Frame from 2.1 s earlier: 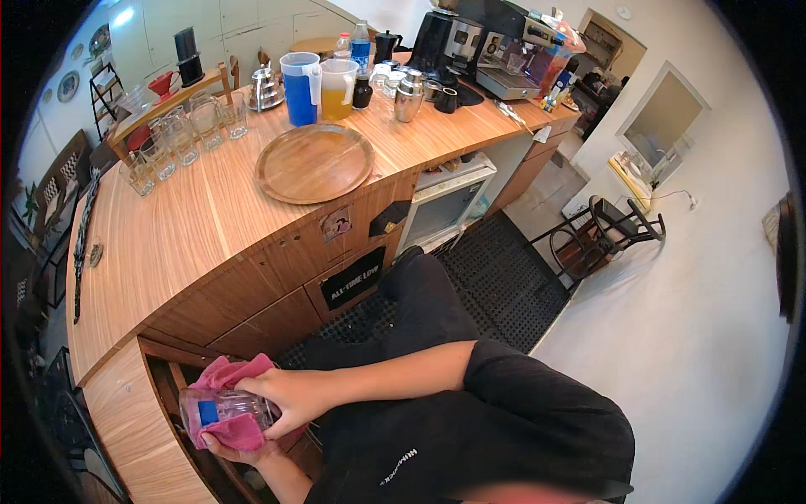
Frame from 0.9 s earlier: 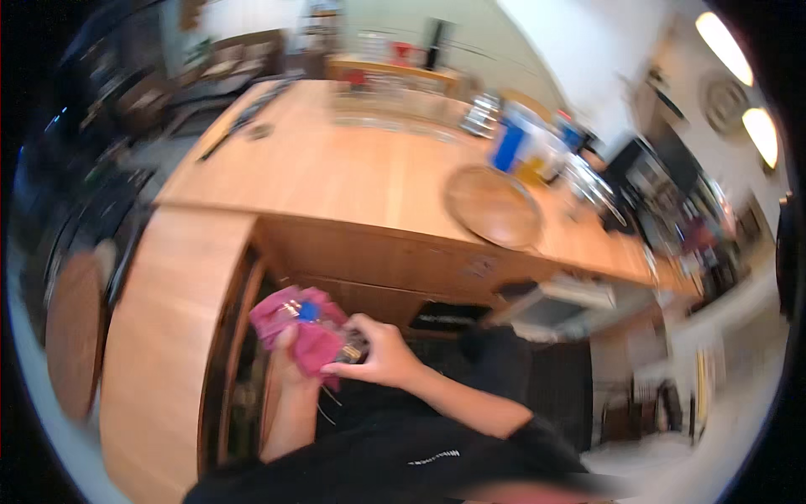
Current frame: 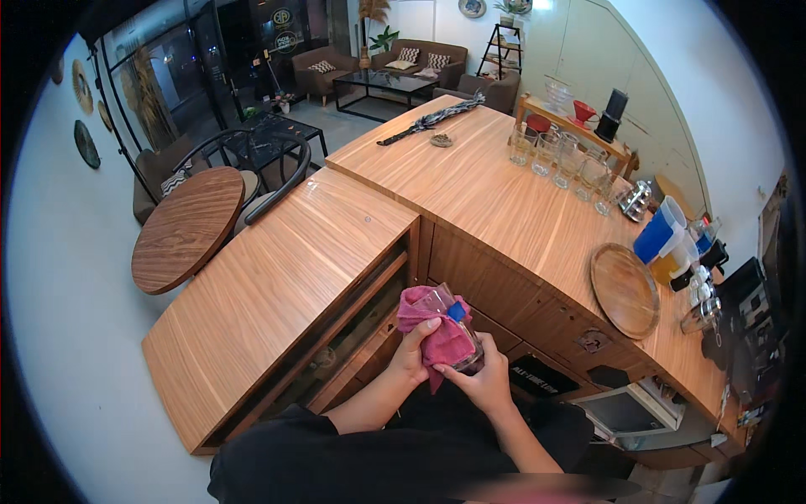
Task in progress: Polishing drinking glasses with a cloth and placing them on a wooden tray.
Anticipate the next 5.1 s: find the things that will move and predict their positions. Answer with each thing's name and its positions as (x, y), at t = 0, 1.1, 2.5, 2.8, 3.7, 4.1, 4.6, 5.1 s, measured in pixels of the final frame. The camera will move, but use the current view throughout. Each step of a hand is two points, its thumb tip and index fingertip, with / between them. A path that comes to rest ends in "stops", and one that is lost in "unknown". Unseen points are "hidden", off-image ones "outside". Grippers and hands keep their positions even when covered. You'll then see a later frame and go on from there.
clear drinking glass: (453, 331) (449, 331) (478, 349) (490, 349) (481, 344) (466, 349) (475, 352) (408, 388)
pink cloth: (431, 328) (438, 341) (461, 360) (458, 376) (449, 348) (450, 395) (443, 370) (439, 340)
left hand: (436, 319)/(451, 298) (436, 338)/(455, 319) (481, 389)/(486, 337) (476, 385)/(486, 327) (484, 374)/(482, 330) (465, 394)/(476, 339) (468, 363)/(478, 334) (406, 322)/(448, 328)
right hand: (439, 365)/(464, 336) (479, 336)/(451, 361) (472, 350)/(519, 303) (475, 364)/(510, 308) (462, 350)/(505, 310) (450, 384)/(478, 309) (441, 371)/(496, 320) (386, 409)/(412, 367)

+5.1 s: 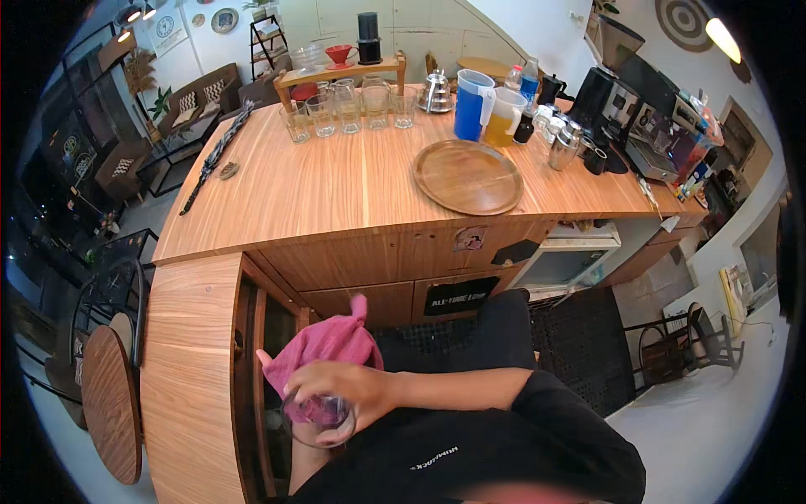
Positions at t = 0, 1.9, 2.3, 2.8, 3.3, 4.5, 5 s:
clear drinking glass: (320, 415) (346, 319) (341, 329) (348, 322) (347, 322) (337, 345) (342, 342)
pink cloth: (322, 352) (296, 355) (296, 359) (302, 363) (304, 356) (287, 382) (328, 365)
left hand: (284, 359)/(322, 336) (291, 343)/(288, 313) (289, 332)/(281, 316) (305, 341)/(308, 332) (302, 368)/(286, 335) (310, 371)/(299, 346) (334, 363)/(318, 335)
right hand: (326, 440)/(300, 400) (343, 353)/(338, 286) (344, 359)/(331, 296) (347, 356)/(342, 293) (349, 350)/(349, 288) (346, 377)/(345, 322) (340, 379)/(342, 331)

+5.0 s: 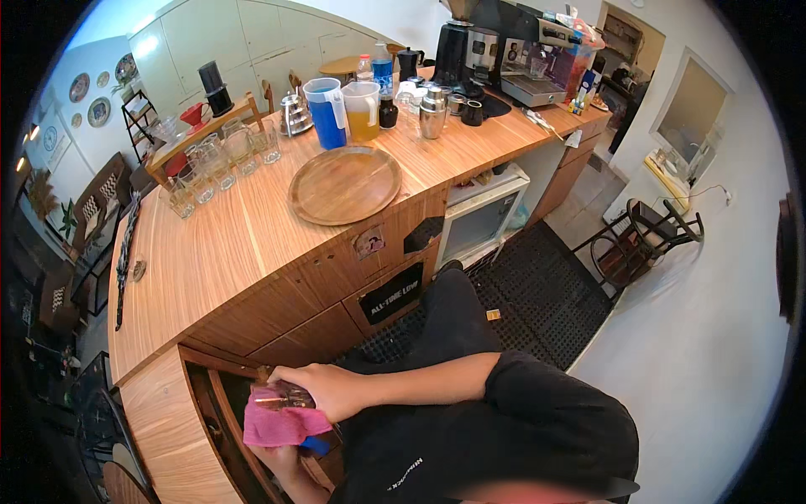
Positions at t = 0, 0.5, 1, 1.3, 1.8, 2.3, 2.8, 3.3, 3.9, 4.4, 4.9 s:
clear drinking glass: (282, 396) (303, 410) (306, 405) (299, 407) (304, 405) (298, 409) (297, 401) (303, 399) (302, 400) (320, 385) (305, 373)
pink cloth: (282, 421) (284, 414) (307, 426) (302, 428) (301, 426) (308, 428) (308, 421) (307, 419) (305, 417) (321, 402) (310, 396)
left hand: (285, 417)/(261, 398) (315, 427)/(286, 395) (265, 416)/(271, 392) (266, 427)/(267, 393) (315, 422)/(293, 399) (298, 432)/(295, 394) (312, 413)/(302, 395) (317, 406)/(308, 395) (333, 413)/(311, 393) (355, 398)/(339, 382) (327, 385)/(305, 361)
right hand: (294, 430)/(276, 387) (331, 432)/(297, 397) (321, 419)/(289, 412) (303, 411)/(293, 410) (289, 375)/(290, 388) (297, 399)/(289, 396) (287, 374)/(285, 372) (287, 367)/(297, 370) (291, 370)/(301, 366) (303, 357)/(307, 359) (303, 346)/(294, 338)

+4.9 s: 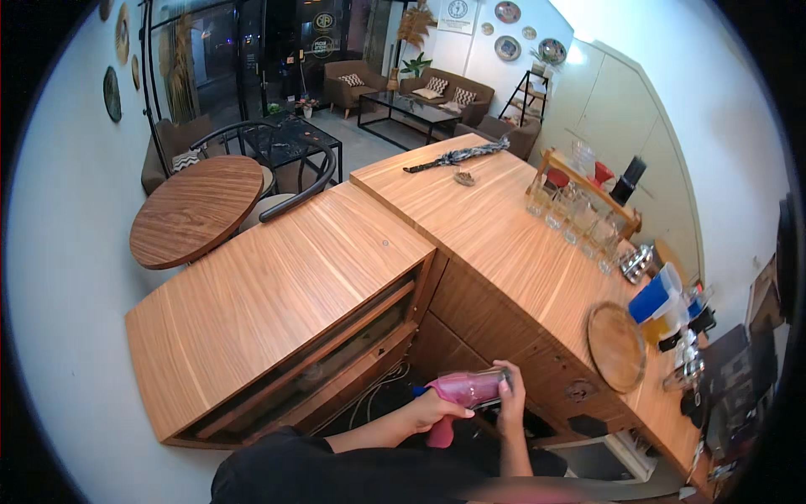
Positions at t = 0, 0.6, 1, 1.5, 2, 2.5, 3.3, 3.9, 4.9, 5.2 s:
clear drinking glass: (474, 388) (472, 398) (466, 395) (458, 397) (446, 396) (444, 379) (492, 421) (506, 400) (498, 369) (507, 373)
pink cloth: (452, 398) (442, 407) (437, 407) (431, 402) (393, 381) (437, 395) (447, 448) (456, 409) (481, 369) (488, 370)
left hand: (473, 411)/(483, 383) (445, 432)/(468, 410) (445, 418)/(463, 403) (430, 414)/(458, 394) (441, 417)/(448, 407) (454, 413)/(451, 392) (446, 459)/(475, 418) (484, 439)/(497, 387) (492, 348)/(508, 338) (492, 348)/(511, 342)
right hand: (504, 380)/(498, 366) (516, 379)/(495, 369) (499, 374)/(483, 376) (464, 396)/(469, 375) (486, 379)/(468, 386) (465, 388)/(445, 391) (478, 444)/(496, 380) (475, 416)/(518, 358) (478, 402)/(520, 375) (502, 398)/(502, 380)

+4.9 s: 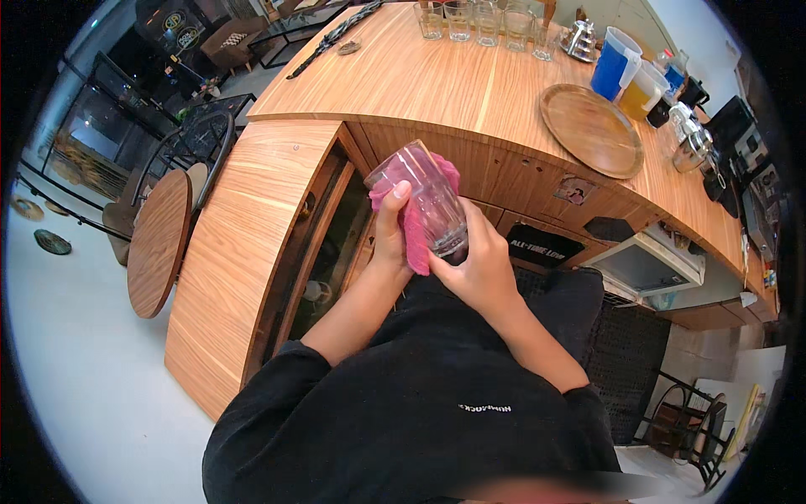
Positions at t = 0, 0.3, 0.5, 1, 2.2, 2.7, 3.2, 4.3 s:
clear drinking glass: (422, 199) (435, 199) (438, 198) (439, 179) (434, 26) (425, 33) (416, 35) (416, 35)
pink cloth: (412, 208) (420, 206) (419, 197) (417, 157) (419, 96) (418, 99) (420, 112) (497, 104)
round wooden tray: (591, 131) (591, 131) (591, 131) (591, 131) (591, 131) (591, 131) (591, 131) (588, 162)
left hand: (402, 180)/(434, 162) (401, 180)/(436, 165) (400, 175)/(429, 158) (442, 168)/(438, 145) (419, 98)/(424, 92) (420, 102)/(421, 95) (406, 97)/(413, 96) (505, 99)/(495, 93)
right hand: (431, 244)/(461, 196) (446, 230)/(450, 210) (433, 237)/(458, 195) (429, 226)/(441, 183) (424, 46)/(444, 28) (414, 47)/(437, 27) (471, 57)/(479, 51) (635, 186)/(638, 191)

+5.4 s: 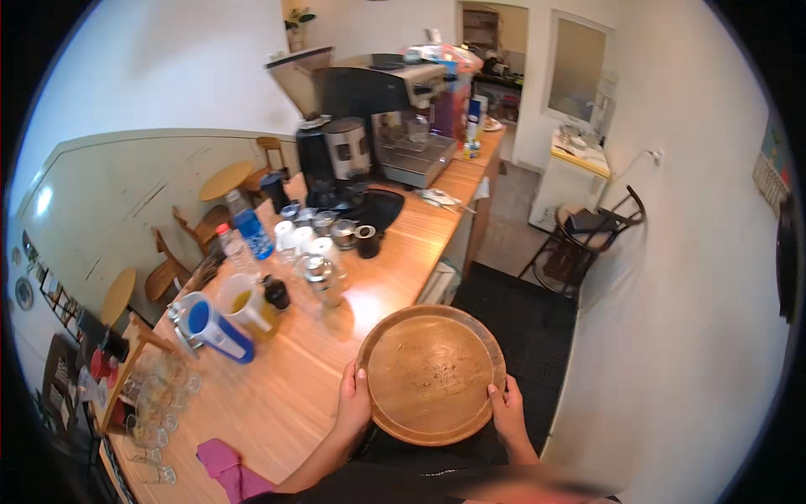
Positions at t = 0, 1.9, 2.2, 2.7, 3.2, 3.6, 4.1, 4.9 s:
round wooden tray: (431, 374) (560, 191) (566, 182) (557, 159) (554, 145) (560, 143) stops
left hand: (364, 369)/(370, 358) (536, 162)/(539, 167) (549, 153)/(551, 159) (547, 135)/(549, 140) (536, 125)/(541, 130) (544, 125)/(547, 132) stops
right hand: (492, 384)/(494, 373) (590, 206)/(587, 207) (589, 195)/(587, 197) (574, 167)/(569, 171) (568, 151)/(563, 153) (573, 151)/(569, 153) (591, 150)/(588, 154) (576, 142)/(590, 144)

